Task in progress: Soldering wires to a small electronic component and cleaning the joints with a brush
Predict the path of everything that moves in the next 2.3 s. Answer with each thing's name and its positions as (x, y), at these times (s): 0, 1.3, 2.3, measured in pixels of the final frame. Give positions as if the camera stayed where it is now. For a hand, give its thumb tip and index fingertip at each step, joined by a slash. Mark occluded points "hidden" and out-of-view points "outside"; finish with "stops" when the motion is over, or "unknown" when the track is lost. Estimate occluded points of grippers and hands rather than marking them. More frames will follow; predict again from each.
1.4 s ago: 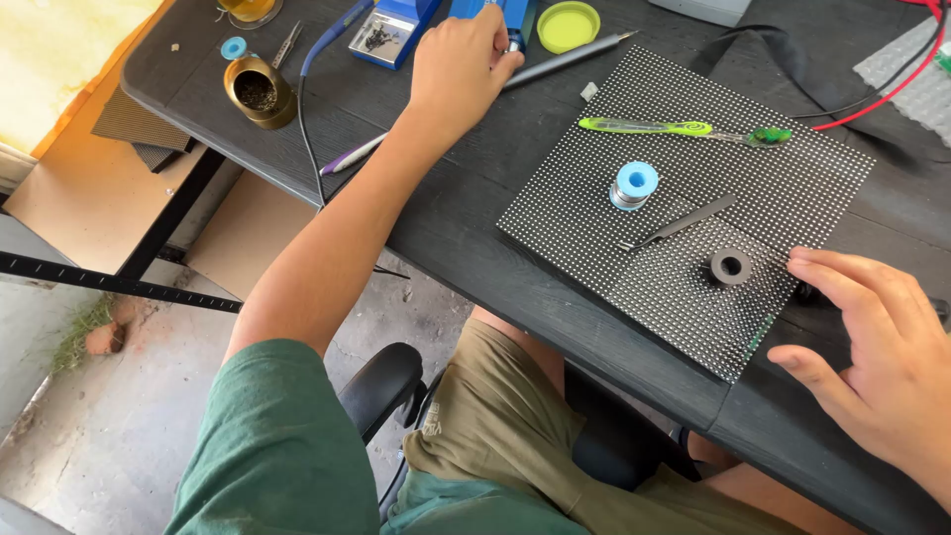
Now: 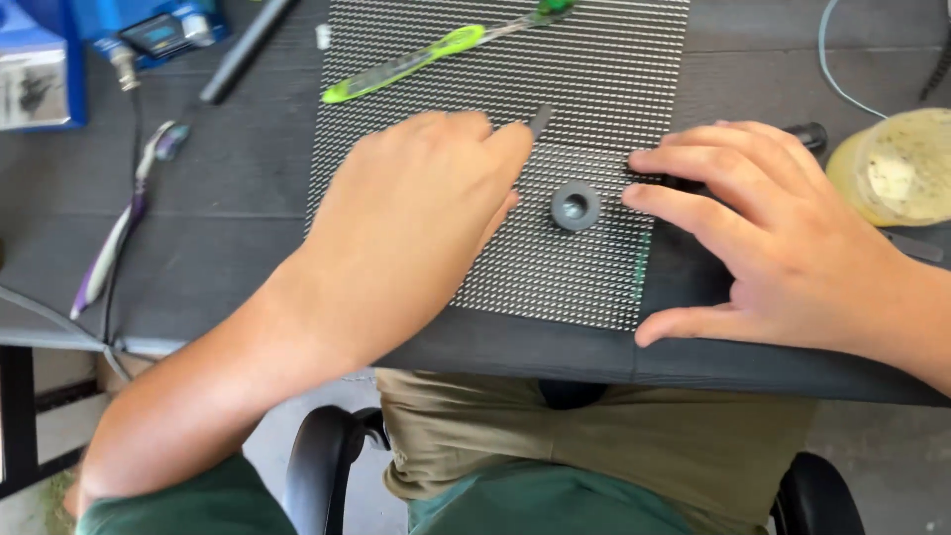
black curved-tip tweezers: (517, 152) (597, 236) (594, 246)
left hand: (501, 192)/(485, 193) (652, 217)/(670, 209) (667, 245)/(648, 228)
right hand: (636, 343)/(630, 191) (655, 264)/(659, 172) (680, 269)/(682, 195)

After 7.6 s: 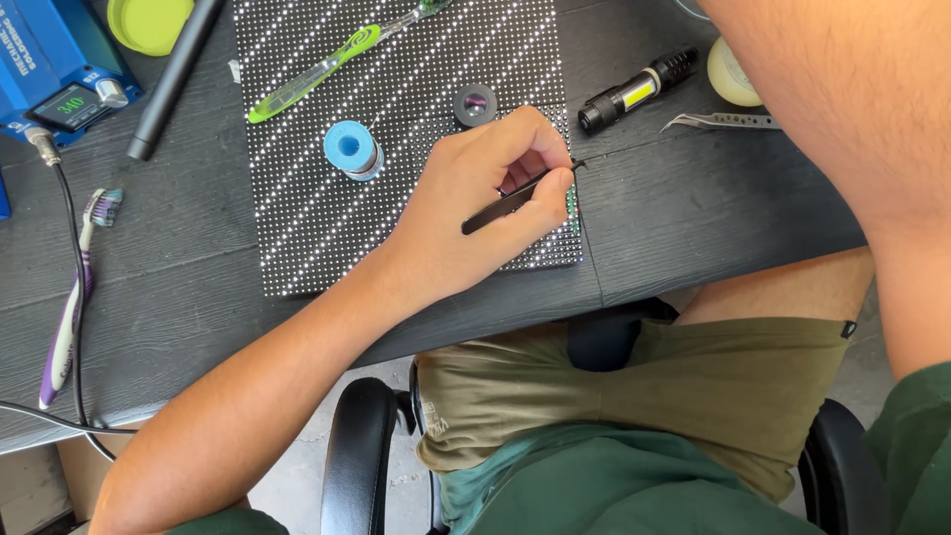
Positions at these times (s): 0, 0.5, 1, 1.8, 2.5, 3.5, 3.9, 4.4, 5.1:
black curved-tip tweezers: (519, 198) (526, 201) (519, 193) (513, 187) (505, 187) (497, 164) (503, 148) (500, 153) (508, 159)
left hand: (565, 179)/(555, 194) (573, 178)/(560, 197) (567, 174)/(554, 183) (546, 178)/(541, 162) (537, 173)/(531, 162) (553, 137)/(548, 115) (566, 144)/(569, 115) (547, 148)/(552, 122) (541, 152)/(549, 135)

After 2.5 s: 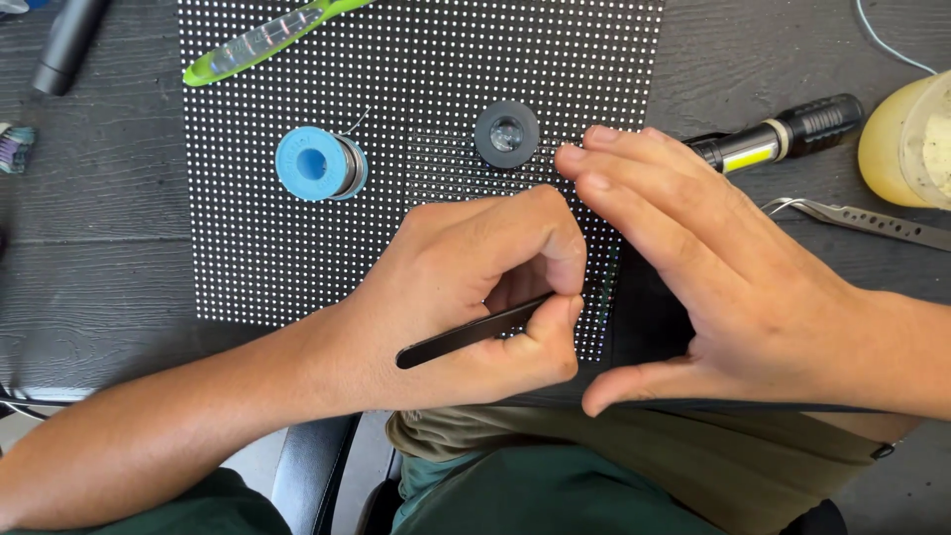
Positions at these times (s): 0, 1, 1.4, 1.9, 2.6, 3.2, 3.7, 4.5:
black curved-tip tweezers: (498, 322) (492, 296) (505, 282) (502, 267) (514, 280) (510, 246) (529, 259) (539, 284)
left hand: (554, 302)/(546, 305) (591, 286)/(594, 228) (607, 315)/(628, 248) (577, 276)/(597, 247) (568, 272)/(585, 269) (568, 247)/(596, 229) (578, 252)/(618, 242) (592, 273)/(634, 261)
right hand: (583, 412)/(588, 183) (587, 387)/(597, 147) (590, 393)/(594, 144) (585, 389)/(581, 151) (598, 376)/(576, 162) (608, 364)/(587, 154) (611, 353)/(589, 152) (609, 347)/(596, 151)

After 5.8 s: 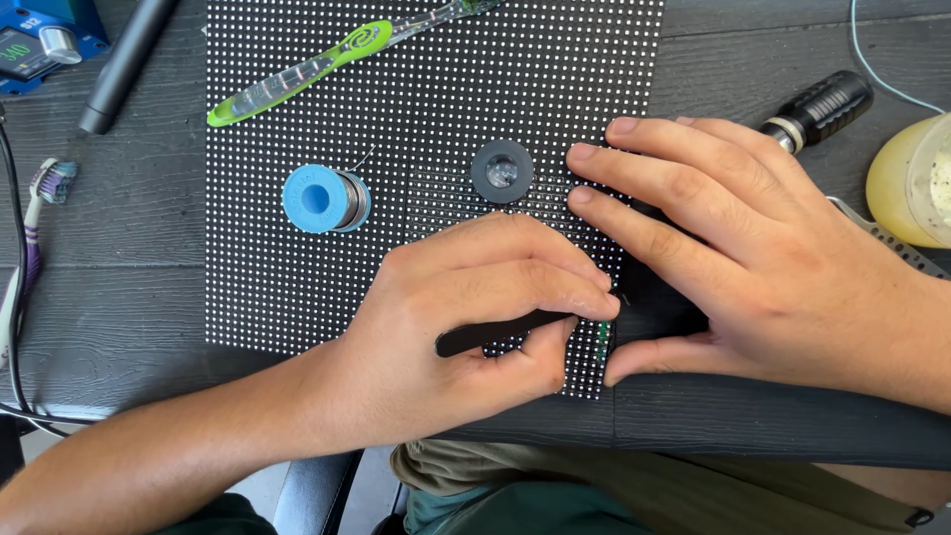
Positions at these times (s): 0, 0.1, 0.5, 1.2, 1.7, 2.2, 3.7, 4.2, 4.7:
black curved-tip tweezers: (525, 321) (527, 323) (525, 319) (509, 310) (507, 308) (514, 308) (514, 316) stops
left hand: (572, 312)/(611, 311) (571, 314)/(610, 312) (570, 305)/(607, 309) (552, 292)/(583, 295) (552, 289)/(585, 291) (553, 285)/(593, 289) (558, 297)/(592, 300) stops

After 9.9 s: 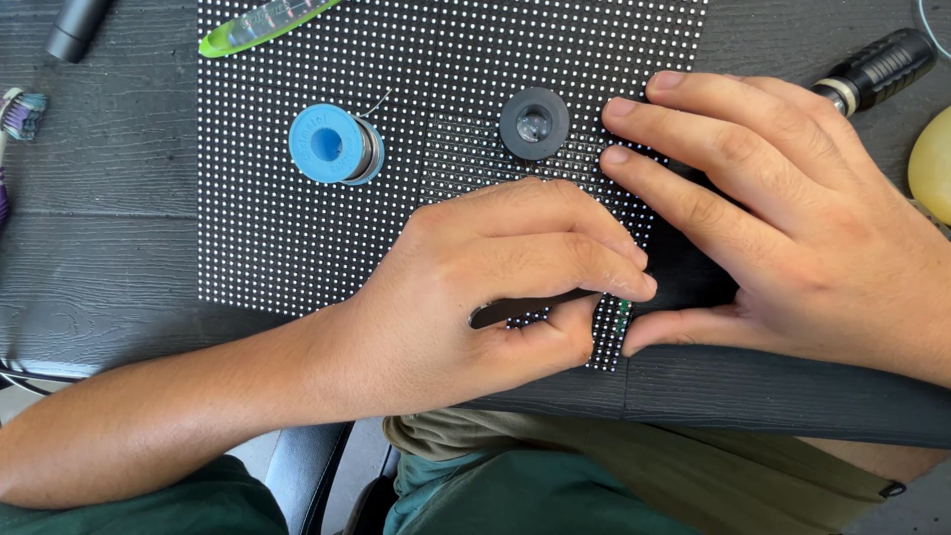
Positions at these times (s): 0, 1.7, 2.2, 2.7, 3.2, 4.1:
black curved-tip tweezers: (556, 300) (565, 296) (566, 298) (570, 253) (592, 252) (584, 396)
left hand: (595, 286)/(650, 292) (612, 275)/(670, 276) (613, 284)/(661, 281) (627, 256)/(647, 230) (633, 271)/(664, 240) (667, 359)/(706, 315)
right hand: (618, 352)/(618, 160) (622, 354)/(620, 161) (626, 355)/(623, 160) (623, 357)/(621, 157) (624, 359)/(619, 158) (682, 303)/(676, 238)

